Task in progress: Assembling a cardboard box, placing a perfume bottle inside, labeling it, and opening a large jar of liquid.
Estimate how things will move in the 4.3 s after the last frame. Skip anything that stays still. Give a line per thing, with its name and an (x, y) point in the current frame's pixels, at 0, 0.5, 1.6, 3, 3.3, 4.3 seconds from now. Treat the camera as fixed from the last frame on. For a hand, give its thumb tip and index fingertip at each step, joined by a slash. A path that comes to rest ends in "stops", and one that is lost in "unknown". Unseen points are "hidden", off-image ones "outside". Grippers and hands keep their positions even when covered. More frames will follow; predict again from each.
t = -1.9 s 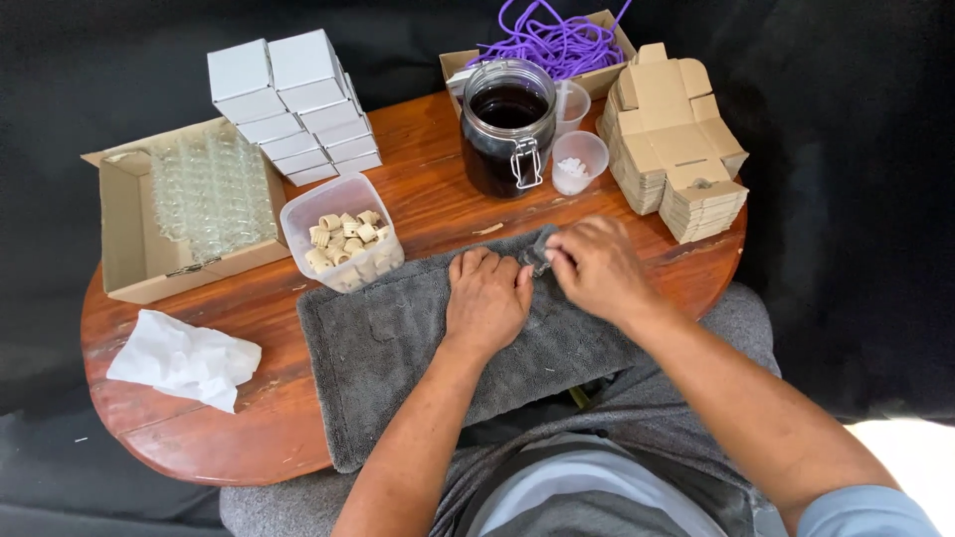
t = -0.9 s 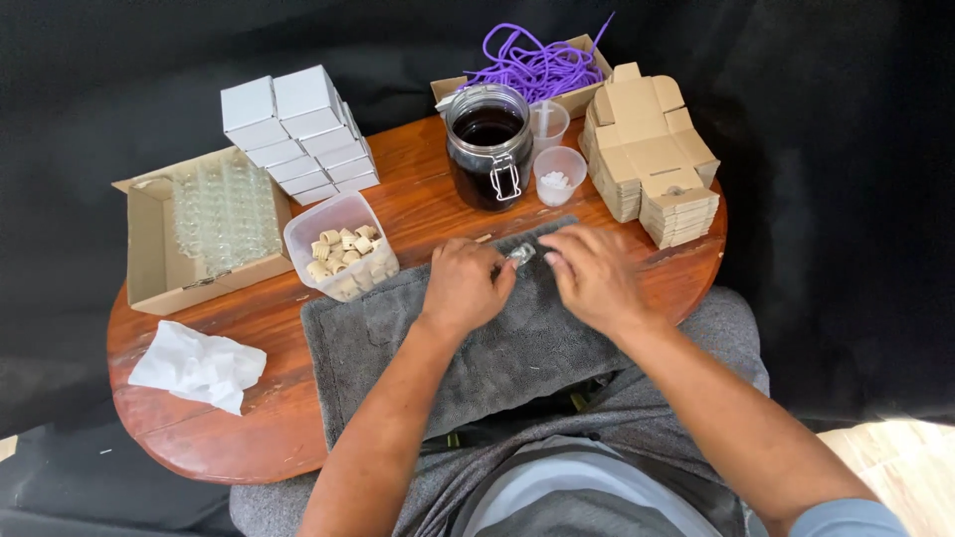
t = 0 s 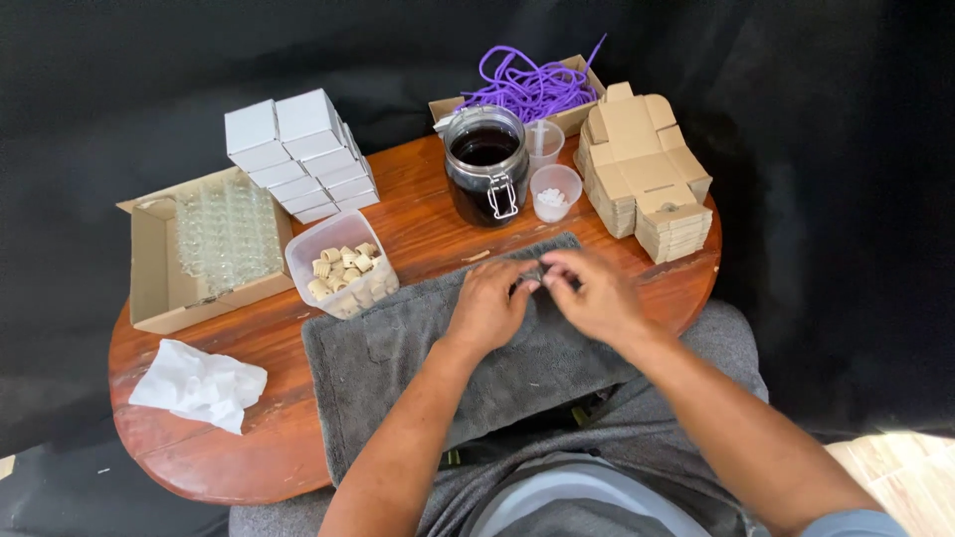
clear plastic syringe: (539, 140) (546, 135) (539, 84) (481, 129) stops
left hand: (533, 284)/(536, 265) (535, 293)/(524, 260) (520, 275)/(513, 261) (483, 129)/(487, 119) (482, 131)/(488, 123) (479, 134)/(488, 129)
right hand: (547, 282)/(539, 261) (558, 116)/(551, 110) (554, 54)/(544, 44) (481, 106)/(472, 94) (476, 112)/(469, 92) (480, 110)/(473, 105)

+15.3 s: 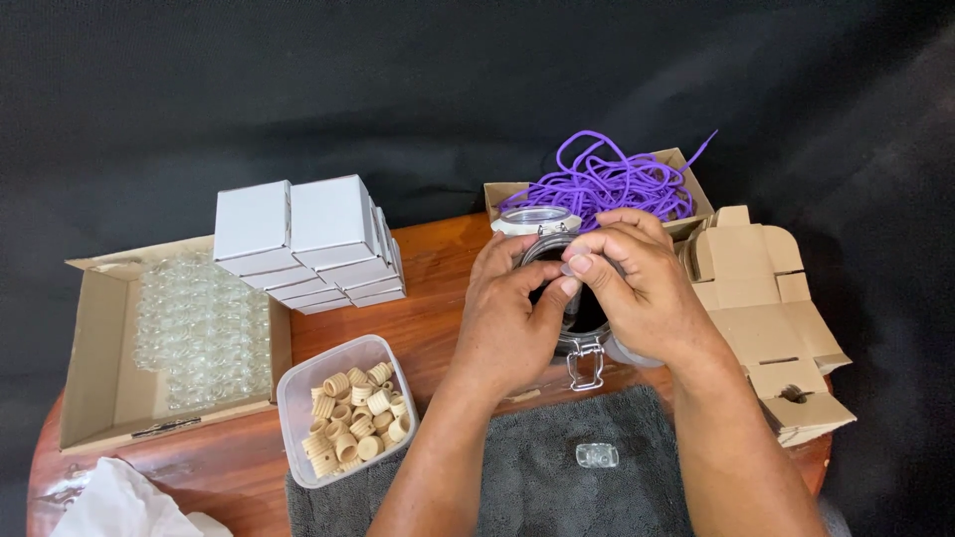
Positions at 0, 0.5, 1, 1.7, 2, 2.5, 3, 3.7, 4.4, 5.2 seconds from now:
right hand: (577, 256)/(571, 258) (578, 255)/(572, 255) (578, 255)/(572, 253) (580, 254)/(573, 254) (573, 264)/(575, 255) (579, 258)/(575, 257) (578, 257)/(577, 254) (579, 255)/(579, 253) (572, 257)/(566, 232) (576, 253)/(567, 236)

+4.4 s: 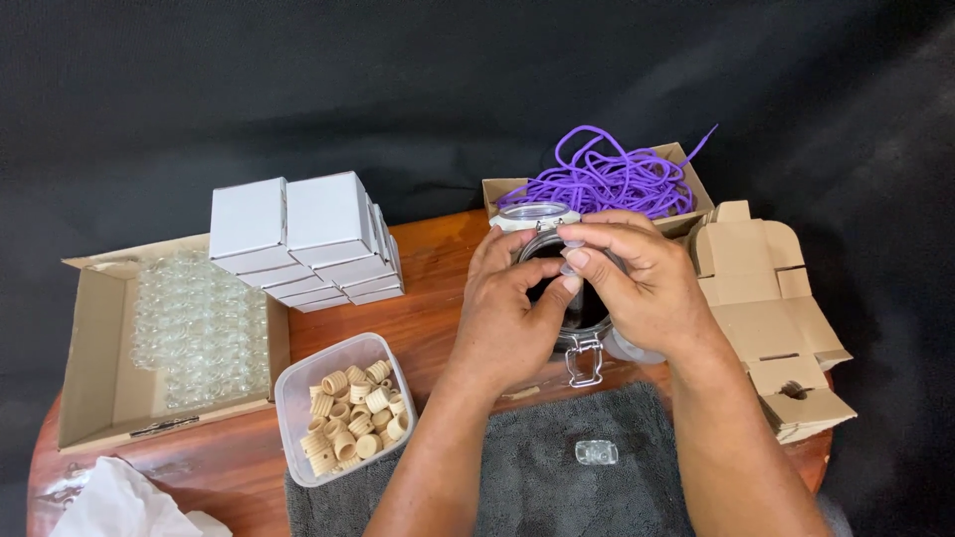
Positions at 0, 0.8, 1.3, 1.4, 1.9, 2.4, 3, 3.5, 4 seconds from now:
left hand: (570, 282)/(569, 269) (568, 284)/(571, 272) (574, 282)/(569, 273) (574, 286)/(567, 276) (564, 281)/(568, 270) (564, 277)/(564, 269) (565, 276)/(564, 250) (563, 279)/(564, 260) (565, 276)/(568, 260)

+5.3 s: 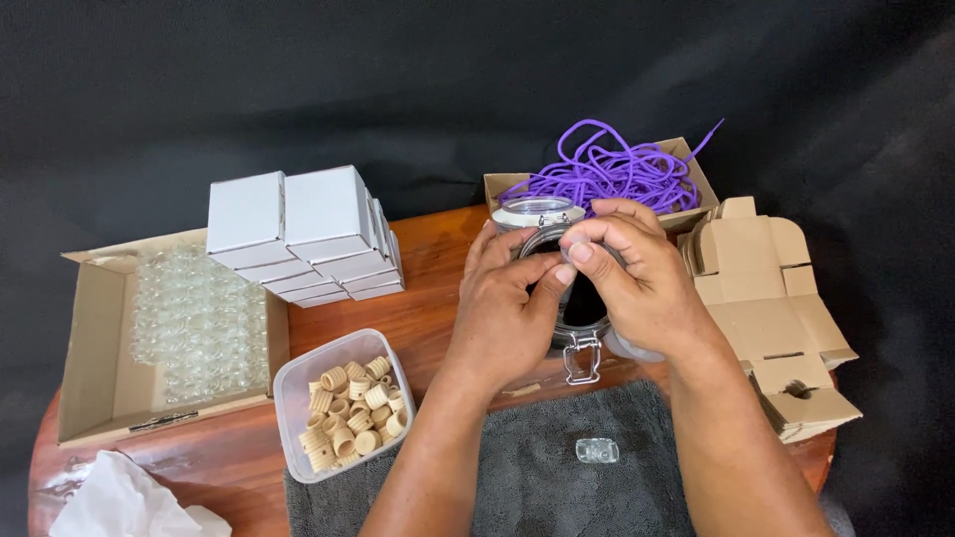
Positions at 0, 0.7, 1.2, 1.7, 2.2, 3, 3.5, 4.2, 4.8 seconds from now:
clear plastic syringe: (569, 273) (567, 282) (568, 285) (567, 285) (592, 260) (586, 259) (573, 269) stops
left hand: (565, 273)/(567, 260) (562, 273)/(564, 272) (569, 280)/(564, 274) (567, 280)/(564, 271) (556, 265)/(565, 245) (527, 237)/(548, 228) (567, 267)/(557, 244) (561, 277)/(567, 261) (566, 274)/(571, 263)
right hand: (577, 246)/(569, 243) (576, 247)/(562, 234) (571, 254)/(563, 245) (573, 249)/(562, 248) (605, 234)/(591, 224) (593, 234)/(587, 228) (577, 245)/(576, 238) (568, 252)/(567, 249) (572, 248)/(573, 253)

